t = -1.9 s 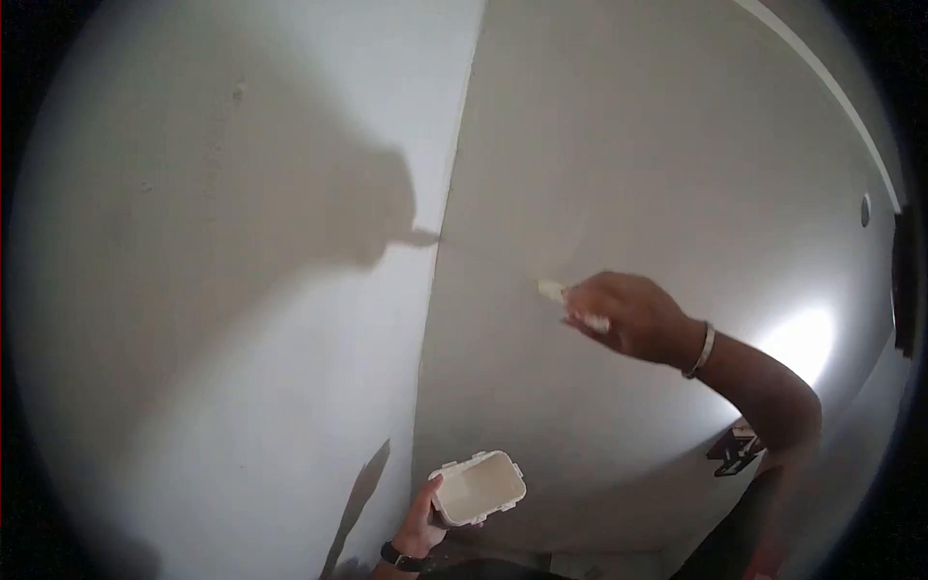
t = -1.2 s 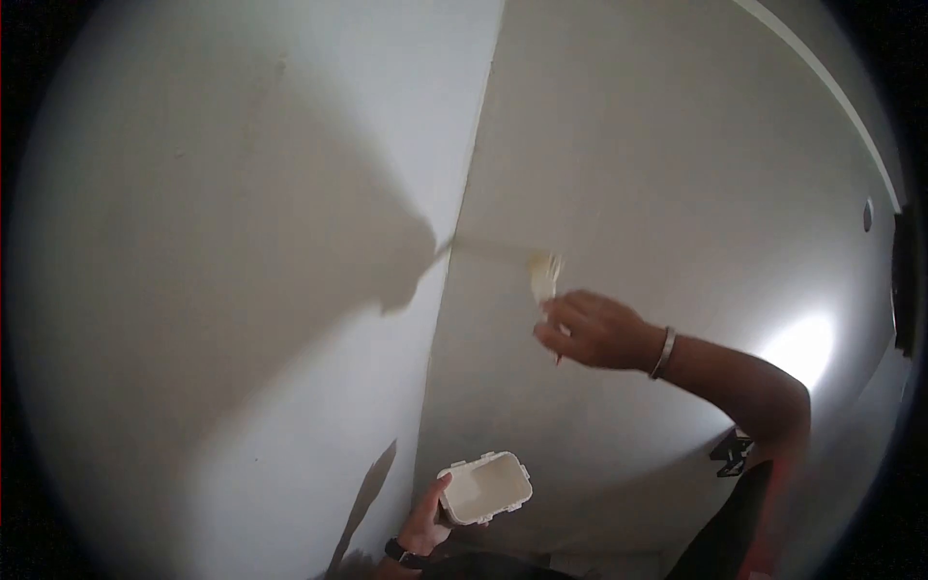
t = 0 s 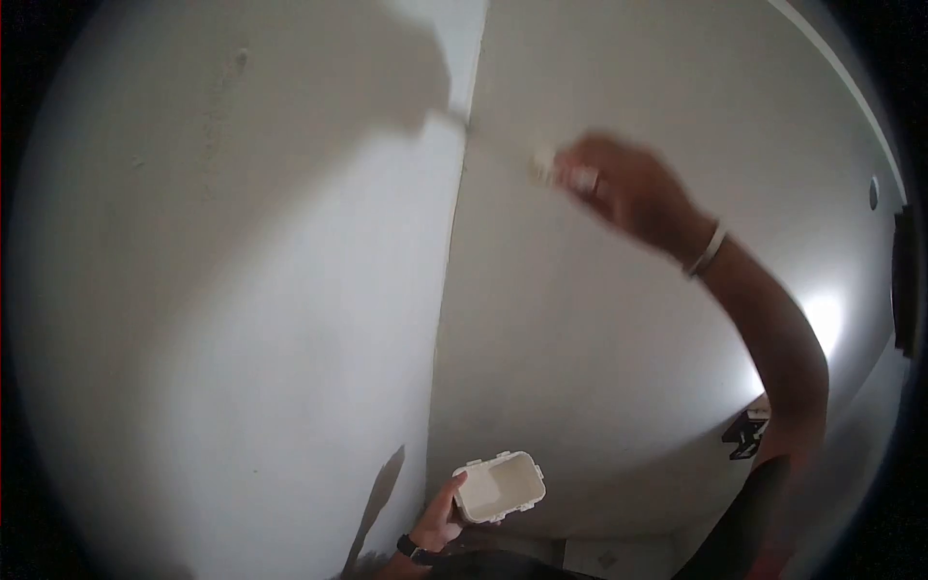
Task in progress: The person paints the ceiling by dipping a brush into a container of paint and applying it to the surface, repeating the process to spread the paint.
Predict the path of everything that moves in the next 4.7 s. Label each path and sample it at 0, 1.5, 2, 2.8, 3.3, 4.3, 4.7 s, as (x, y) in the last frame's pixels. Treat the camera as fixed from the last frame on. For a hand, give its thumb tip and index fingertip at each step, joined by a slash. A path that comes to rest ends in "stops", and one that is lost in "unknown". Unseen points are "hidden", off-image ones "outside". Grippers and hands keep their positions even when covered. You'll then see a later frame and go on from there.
white plastic paint container: (499, 487) (500, 490) (506, 493) (514, 495) (512, 496) (506, 490) (530, 493)
paint-covered brush: (564, 173) (535, 335) (584, 217) (528, 501) (556, 475) (614, 427) (677, 377)
left hand: (463, 474)/(487, 470) (464, 479)/(488, 472) (471, 481)/(494, 477) (478, 477)/(502, 474) (475, 487)/(498, 478) (467, 482)/(502, 474) (491, 489)/(521, 476)
right hand: (567, 187)/(566, 170) (551, 363)/(541, 358) (586, 259)/(588, 248) (571, 517)/(552, 511) (591, 467)/(591, 460) (647, 448)/(642, 442) (699, 390)/(708, 378)

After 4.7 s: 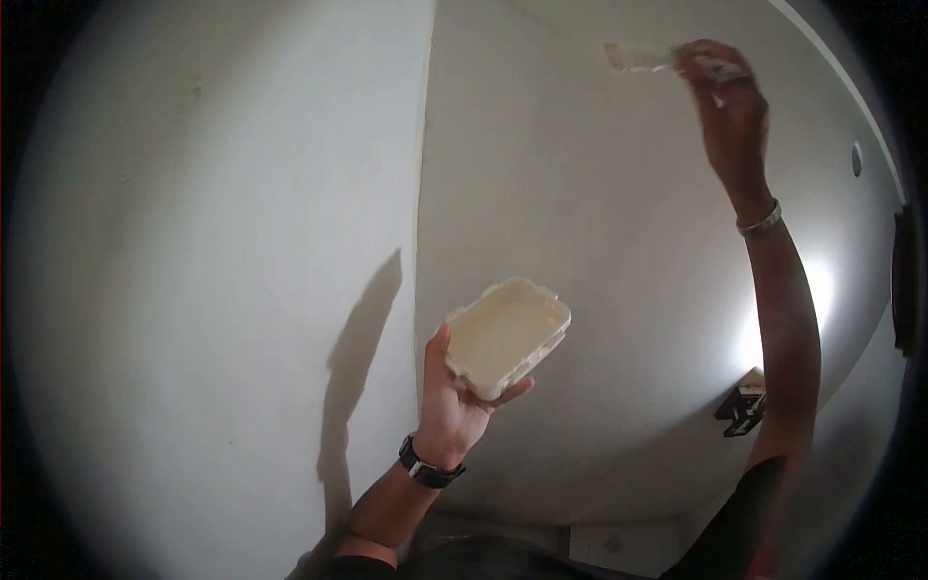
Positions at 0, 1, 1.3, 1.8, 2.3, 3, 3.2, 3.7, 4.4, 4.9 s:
white plastic paint container: (506, 336) (497, 320) (497, 319) (492, 324) (488, 328) stops
paint-covered brush: (663, 59) (600, 3) (567, 15) outside outside (550, 66) outside (575, 25) outside outside
left hand: (443, 330)/(486, 315) (432, 301)/(481, 299) (434, 298)/(476, 302) unknown
right hand: (695, 62)/(697, 53) (618, 33)/(607, 22) (588, 27)/(587, 24) outside outside (577, 87)/(568, 76) outside (594, 59)/(588, 48) outside outside

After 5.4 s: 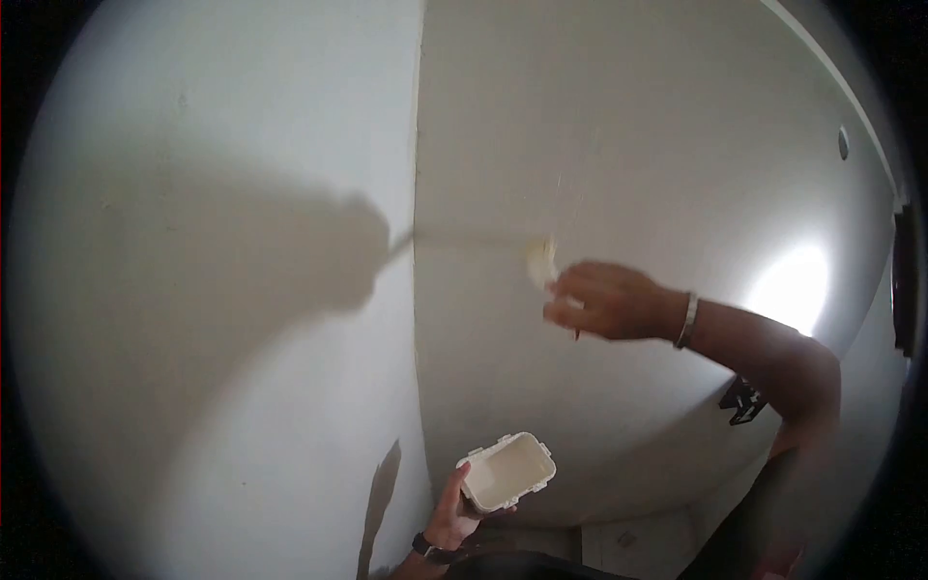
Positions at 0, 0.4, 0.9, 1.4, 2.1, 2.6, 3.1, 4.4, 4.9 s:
paint-covered brush: (551, 283) (600, 89) (545, 328) hidden hidden (529, 356) hidden (498, 402) (566, 449)
right hand: (566, 312)/(566, 306) (609, 106)/(610, 93) (557, 352)/(557, 345) unknown

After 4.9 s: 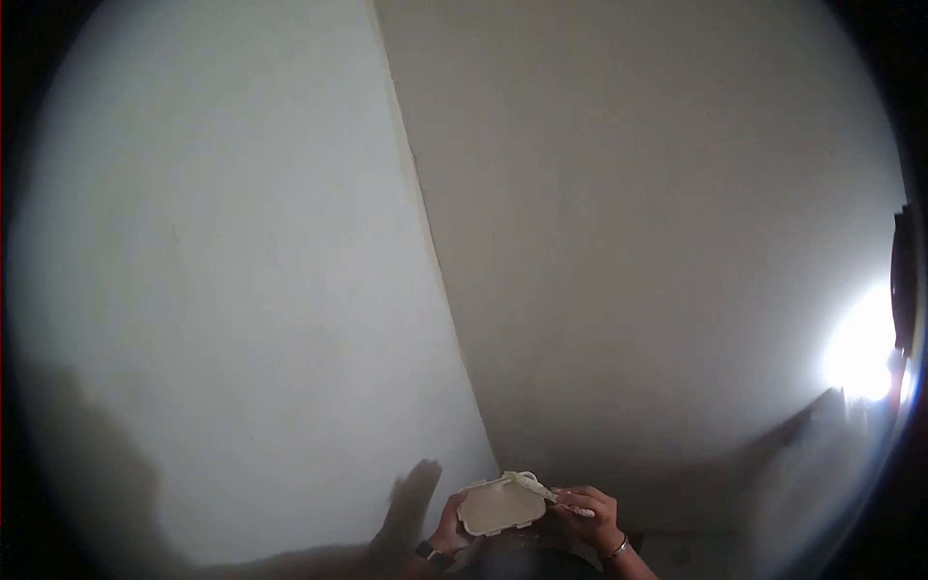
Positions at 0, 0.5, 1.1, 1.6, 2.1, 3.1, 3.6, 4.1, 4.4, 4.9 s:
white plastic paint container: (502, 505) (509, 461) (511, 475) (510, 477) (514, 478) (526, 467) (503, 481) (501, 476) (506, 470) (498, 480)
paint-covered brush: (548, 494) (556, 458) (519, 471) (547, 462) (569, 474) (600, 399) (524, 313) (470, 80) (511, 194) (448, 27)
left hand: (468, 492)/(492, 486) (474, 448)/(499, 447) (482, 455)/(505, 454) (480, 461)/(502, 458) (481, 467)/(502, 463) (493, 461)/(522, 451) (461, 471)/(497, 463) (462, 463)/(500, 457) (466, 457)/(501, 452) (458, 466)/(497, 458)
right hand: (554, 510)/(561, 500) (570, 476)/(580, 466) (546, 493)/(537, 481) (564, 476)/(566, 469) (601, 473)/(599, 472) (632, 415)/(626, 406) (553, 339)/(536, 340) (469, 67)/(476, 53) (538, 229)/(531, 218) (446, 11)/outside

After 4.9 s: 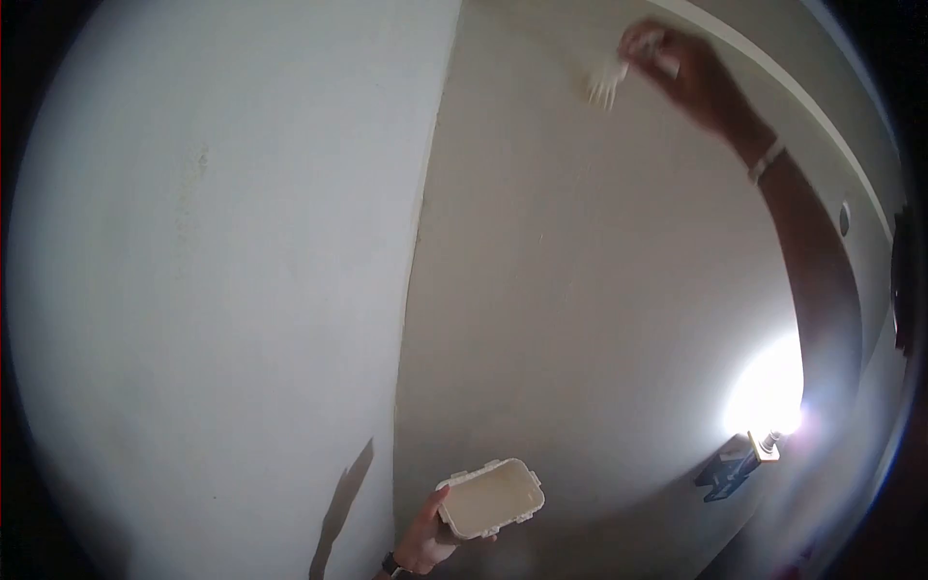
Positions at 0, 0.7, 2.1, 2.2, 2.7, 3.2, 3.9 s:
paint-covered brush: (621, 67) (567, 273) (551, 204) (529, 289) (605, 70) (533, 308) (570, 194)
right hand: (632, 59)/(634, 53) (577, 290)/(578, 272) (562, 247)/(557, 235) (537, 346)/(540, 326) (617, 73)/(613, 56) (549, 349)/(545, 336) (583, 236)/(573, 222)

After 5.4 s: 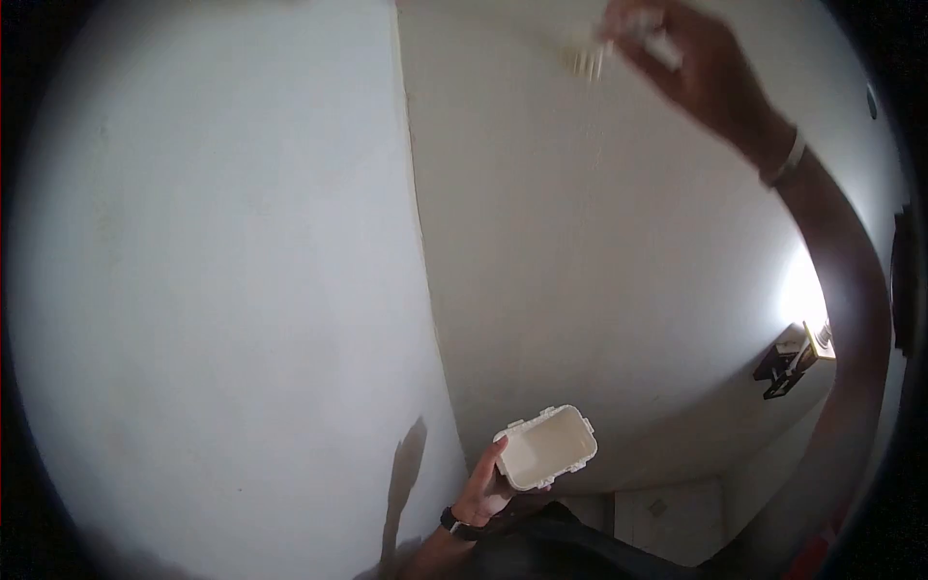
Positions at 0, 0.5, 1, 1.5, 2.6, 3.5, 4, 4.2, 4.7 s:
white plastic paint container: (545, 447) (544, 446) (544, 447) (542, 447) (543, 447) (516, 459) (524, 421) (530, 391) (536, 371)
paint-covered brush: (608, 39) (555, 239) (590, 21) (629, 234) (606, 430) (609, 420) hidden hidden hidden
left hand: (505, 436)/(532, 428) (505, 434)/(531, 427) (503, 434)/(530, 428) (500, 435)/(524, 426) (502, 434)/(525, 427) (467, 453)/(511, 437) unknown
right hand: (621, 51)/(616, 26) (576, 303)/(567, 292) (608, 22)/(605, 6) (665, 296)/(664, 277) (651, 429)/(648, 423) (664, 418)/(656, 423) unknown

